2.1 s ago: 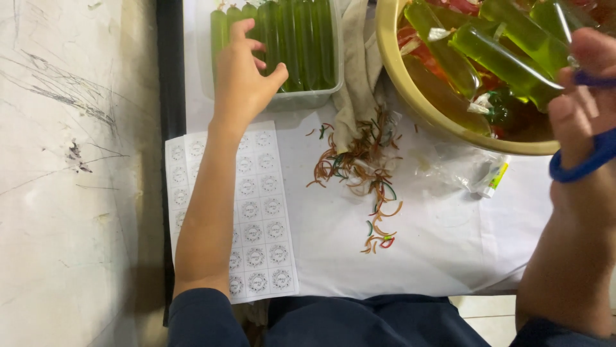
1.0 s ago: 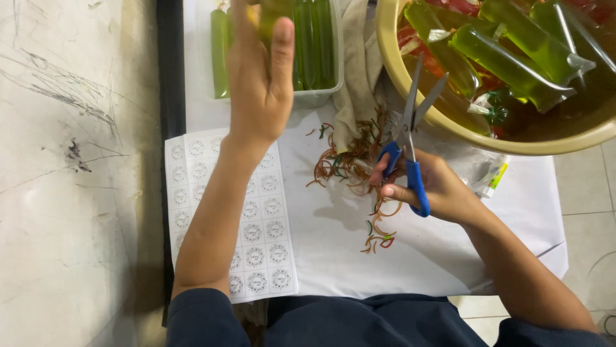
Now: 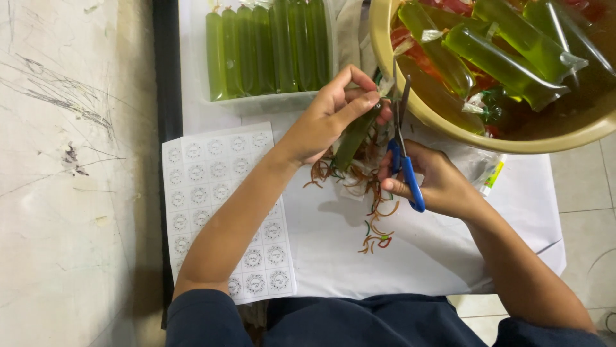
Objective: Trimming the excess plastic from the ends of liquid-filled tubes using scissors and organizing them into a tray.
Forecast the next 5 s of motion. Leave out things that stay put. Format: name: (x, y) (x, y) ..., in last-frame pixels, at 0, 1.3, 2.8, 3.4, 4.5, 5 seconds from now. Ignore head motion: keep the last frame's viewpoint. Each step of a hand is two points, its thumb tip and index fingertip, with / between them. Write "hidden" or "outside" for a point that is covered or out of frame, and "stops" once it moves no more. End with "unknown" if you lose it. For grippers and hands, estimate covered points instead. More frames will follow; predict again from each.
blue-handled scissors: (400, 143) (394, 151) stops
left hand: (375, 99)/(371, 96) (378, 116)/(373, 107) (363, 116)/(359, 114) (371, 118)/(366, 114) (364, 120)/(356, 116) (363, 120)/(357, 116)
right hand: (382, 186)/(384, 170) (377, 195)/(385, 171) (374, 196)/(382, 170) (373, 190)/(389, 165) (374, 187)/(403, 171) (374, 187)/(403, 172)

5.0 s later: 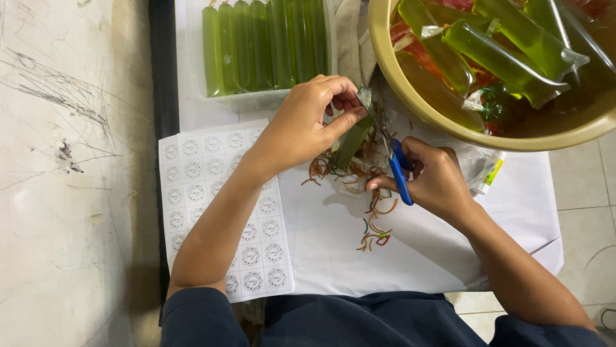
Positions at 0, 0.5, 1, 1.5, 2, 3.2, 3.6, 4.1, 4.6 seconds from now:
blue-handled scissors: (390, 148) (406, 137) (407, 137) (402, 142) (409, 135) (390, 152) (391, 151) (392, 150) (411, 135)
left hand: (361, 117)/(356, 113) (374, 146)/(370, 122) (375, 137)/(350, 93) (371, 137)/(374, 118) (375, 127)/(370, 114) (363, 123)/(358, 109) (359, 122)/(357, 106) (359, 120)/(354, 109) (363, 151)/(362, 109)
right hand: (372, 185)/(402, 169) (373, 176)/(387, 155) (378, 177)/(387, 156) (364, 177)/(383, 156) (378, 172)/(386, 150) (374, 186)/(405, 172) (374, 184)/(405, 172) (374, 185)/(406, 172) (375, 176)/(392, 155)

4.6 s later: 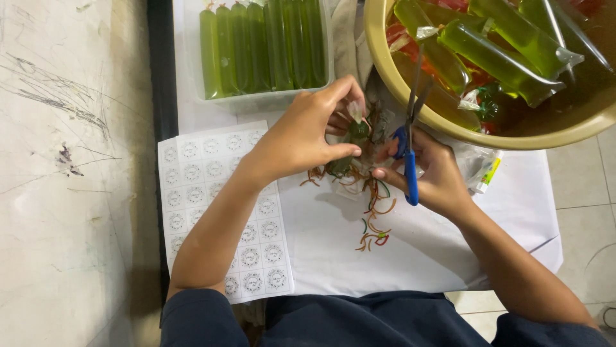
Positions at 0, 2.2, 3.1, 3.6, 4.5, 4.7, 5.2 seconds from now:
blue-handled scissors: (408, 135) (599, 92) (380, 159) (380, 155) (390, 151) (395, 147) (399, 142)
green liquid-filled tube: hidden (293, 43) (293, 43) (291, 41) (293, 44) (324, 63) (346, 127)
left hand: (360, 152)/(358, 110) (264, 66)/(248, 40) (302, 71)/(279, 20) (292, 75)/(290, 40) (301, 70)/outside (323, 58)/(337, 40) (372, 123)/(352, 95)
right hand: (372, 176)/(389, 155) (599, 13)/outside (360, 196)/(362, 182) (361, 196)/(363, 181) (367, 194)/(366, 176) (370, 192)/(370, 173) (375, 185)/(375, 168)

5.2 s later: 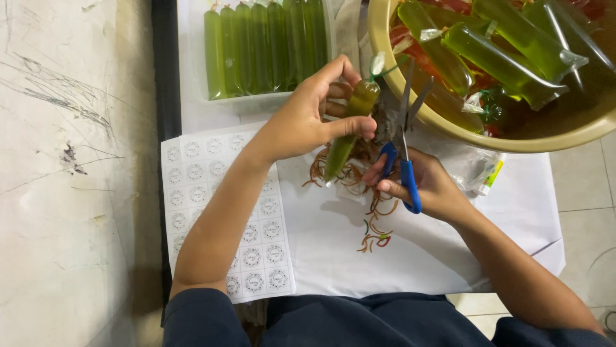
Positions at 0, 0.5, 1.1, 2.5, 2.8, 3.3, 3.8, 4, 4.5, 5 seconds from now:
blue-handled scissors: (402, 145) (399, 150) (398, 157) (395, 151) (396, 151) (405, 149) (405, 145) (406, 144) (397, 154) (394, 149)
green liquid-filled tube: (350, 129) (349, 143) (349, 146) (350, 149) (351, 148) (342, 135) (338, 119) (343, 119) (348, 156) (347, 164)
left hand: (376, 125)/(356, 97) (384, 164)/(373, 109) (377, 169)/(373, 116) (379, 175)/(385, 107) (378, 178)/(380, 112) (385, 141)/(378, 108) (353, 87)/(374, 100) (363, 100)/(377, 100) (389, 136)/(363, 123) (391, 143)/(376, 110)
right hand: (379, 187)/(378, 170) (379, 190)/(382, 174) (377, 200)/(384, 180) (379, 195)/(393, 182) (379, 197)/(396, 184) (384, 191)/(393, 177) (388, 190)/(394, 179) (388, 188)/(394, 178) (375, 193)/(392, 179) (373, 190)/(396, 181)

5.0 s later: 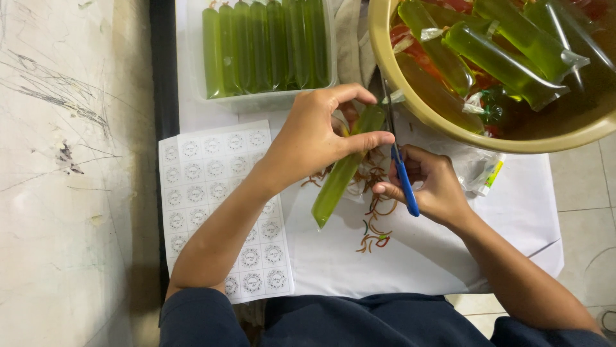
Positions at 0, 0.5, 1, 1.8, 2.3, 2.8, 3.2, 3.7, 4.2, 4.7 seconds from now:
blue-handled scissors: (395, 148) (395, 148) (396, 150) (397, 148) (397, 148) (400, 155) (398, 148) (430, 146) (431, 148) (428, 144)
green liquid-filled tube: (347, 164) (346, 169) (344, 173) (344, 173) (344, 172) (350, 154) (348, 130) hidden hidden hidden
left hand: (392, 143)/(376, 110) (393, 146)/(374, 114) (393, 148)/(376, 118) (391, 145)/(374, 119) (391, 146)/(374, 119) (386, 146)/(370, 117) (369, 119)/(364, 102) unknown
right hand: (373, 191)/(396, 181) (375, 191)/(398, 182) (375, 193)/(399, 183) (378, 194)/(404, 186) (379, 195)/(405, 187) (382, 198)/(389, 176) (382, 186)/(381, 181) (404, 194)/(387, 171) (406, 199)/(392, 174) (405, 192)/(391, 171)

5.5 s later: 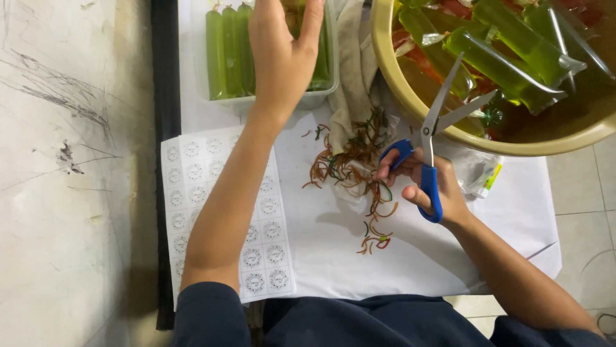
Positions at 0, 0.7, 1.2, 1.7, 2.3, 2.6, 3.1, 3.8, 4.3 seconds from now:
blue-handled scissors: (426, 145) (397, 159) (389, 167) (386, 166) (385, 166) (385, 165) (385, 165) (394, 158) (403, 154)
green liquid-filled tube: (298, 29) (348, 143) (353, 157) (352, 158) (351, 159) (350, 160) (351, 160) (352, 165) (369, 174)
left hand: outside (349, 112)/(359, 102) (362, 128)/(362, 123) (365, 128)/(362, 127) (365, 129)/(363, 129) (363, 130)/(361, 129) (362, 129)/(361, 128) (360, 156)/(374, 126) (389, 183)/(384, 150)
right hand: (405, 192)/(387, 165) (380, 194)/(384, 185) (373, 204)/(382, 187) (370, 203)/(384, 188) (370, 201)/(386, 188) (371, 202)/(388, 190) (372, 201)/(391, 191) (375, 194)/(390, 184) (367, 196)/(377, 171)

